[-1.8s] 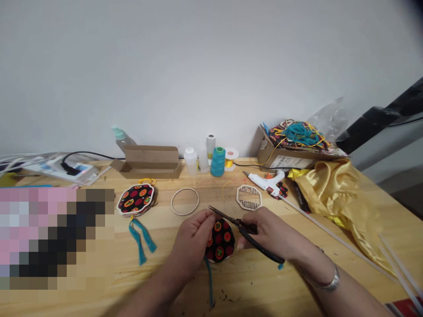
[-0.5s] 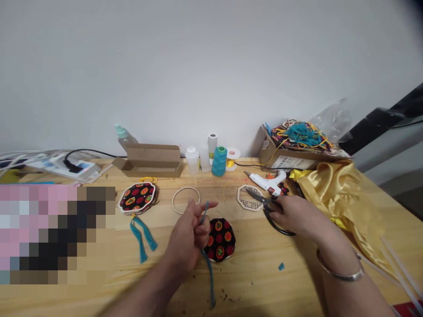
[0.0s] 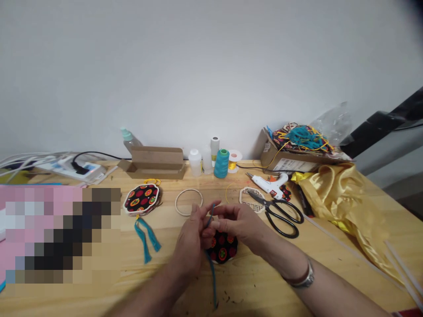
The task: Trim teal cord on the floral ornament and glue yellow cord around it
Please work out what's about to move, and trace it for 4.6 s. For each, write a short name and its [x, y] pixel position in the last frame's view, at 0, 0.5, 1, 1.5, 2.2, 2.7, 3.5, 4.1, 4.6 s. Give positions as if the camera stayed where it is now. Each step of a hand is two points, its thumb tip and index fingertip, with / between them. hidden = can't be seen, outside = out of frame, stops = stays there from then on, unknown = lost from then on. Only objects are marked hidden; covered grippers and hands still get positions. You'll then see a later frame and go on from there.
left hand: [197, 203]/[219, 201] [204, 205]/[221, 203] [222, 213]/[228, 214] [223, 215]/[224, 225] [216, 209]/[217, 216] [225, 219]/[230, 229] [219, 213]/[224, 222] [223, 219]/[229, 229] [216, 208]/[223, 215]
right hand: [211, 225]/[207, 222] [212, 223]/[211, 225] [222, 212]/[222, 217] [232, 202]/[231, 207] [246, 212]/[247, 217] [235, 218]/[236, 224] [232, 200]/[231, 210] [228, 208]/[231, 210] [222, 226]/[221, 229]

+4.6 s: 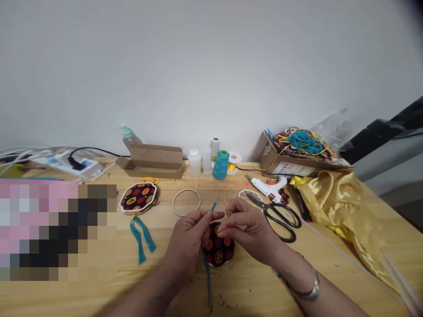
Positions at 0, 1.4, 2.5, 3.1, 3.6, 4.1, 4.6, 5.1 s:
teal cord: [207, 266] [209, 270] [208, 270] [210, 273] [210, 272] [210, 273] [229, 214] [235, 204]
left hand: [214, 210]/[221, 217] [221, 218]/[223, 229] [216, 212]/[221, 222] [221, 217]/[224, 235] [221, 219]/[225, 230] [225, 222]/[227, 235] [224, 222]/[227, 231] [215, 216]/[219, 226]
right hand: [220, 229]/[218, 231] [236, 196]/[225, 209] [222, 223]/[223, 226] [225, 213]/[228, 219] [229, 203]/[223, 211] [222, 223]/[220, 217] [242, 199]/[241, 205] [258, 191]/[260, 198]

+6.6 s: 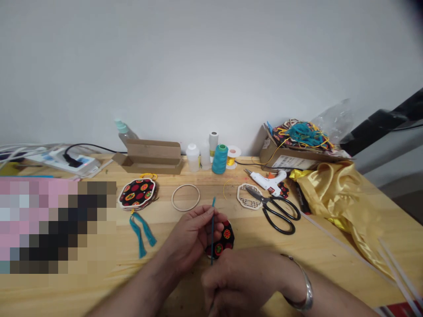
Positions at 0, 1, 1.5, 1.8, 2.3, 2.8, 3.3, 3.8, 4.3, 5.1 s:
black scissors: [270, 206] [270, 206] [270, 206] [266, 204] [268, 205] [255, 219] [255, 227] [247, 227] stops
right hand: [215, 313]/[212, 314] [227, 209]/[220, 208] [251, 183]/[247, 175] [267, 195]/[266, 199] [280, 213]/[276, 206] [245, 230]/[245, 227] [243, 231]/[256, 240] [235, 236]/[244, 245] [236, 237]/[249, 245] [235, 237]/[252, 244]

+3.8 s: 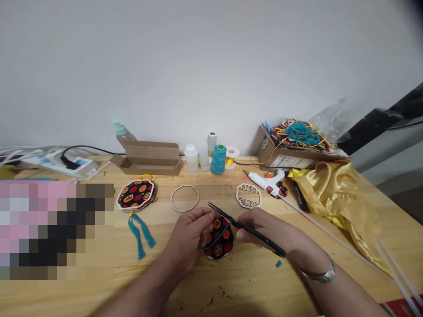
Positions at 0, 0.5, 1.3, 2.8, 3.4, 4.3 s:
black scissors: [245, 227] [245, 228] [244, 227] [266, 207] stops
teal cord: [215, 240] [216, 240] [215, 241] [210, 221] [215, 220] [207, 240]
left hand: [218, 211]/[218, 218] [218, 212]/[218, 219] [218, 213]/[219, 218] [198, 197]/[216, 198] [216, 210]/[225, 221] [214, 208]/[216, 213]
right hand: [233, 236]/[243, 245] [234, 238]/[248, 245] [234, 237]/[251, 244] [210, 216]/[206, 221] [217, 207]/[223, 215] [226, 213]/[228, 217]

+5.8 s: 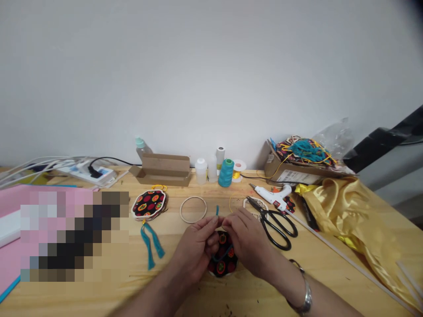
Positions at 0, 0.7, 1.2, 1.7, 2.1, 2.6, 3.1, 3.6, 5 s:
teal cord: [219, 245] [220, 248] [221, 251] [221, 249] [222, 249] [223, 249] [236, 219] [249, 205] [220, 250]
left hand: [221, 217]/[225, 222] [222, 218]/[224, 224] [222, 218]/[227, 222] [229, 225]/[233, 222] [228, 225]/[233, 231] [228, 226]/[233, 234] [227, 227]/[234, 229] [228, 226]/[237, 240] [224, 223]/[224, 227]
right hand: [229, 223]/[226, 232] [229, 226]/[224, 231] [227, 221]/[225, 218] [224, 224]/[224, 221] [224, 225]/[223, 220] [225, 225]/[229, 224] [251, 203]/[254, 206] [251, 204]/[254, 208] [227, 305]/[227, 310]

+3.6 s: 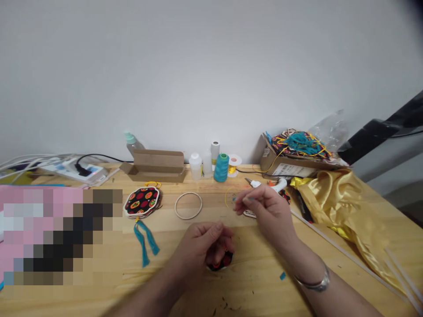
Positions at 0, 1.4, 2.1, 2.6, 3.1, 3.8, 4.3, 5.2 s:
black scissors: [269, 216] [269, 216] [269, 216] [269, 216] [269, 216] [269, 216] [262, 213] [245, 219]
teal cord: [243, 200] [215, 245] [213, 272] [213, 216] [209, 213] [208, 213] [209, 279] [208, 273]
left hand: [223, 221]/[232, 234] [219, 218]/[219, 222] [216, 214]/[217, 220] [216, 214]/[218, 224] [212, 213]/[215, 222] [212, 213]/[213, 221] [215, 216]/[214, 223] [212, 211]/[216, 218]
right hand: [245, 199]/[249, 202] [222, 299]/[221, 304] [219, 280]/[221, 277] [233, 176]/[223, 193] [245, 130]/[225, 141] [266, 120]/[252, 130] [276, 226]/[266, 212] [244, 232]/[244, 230]

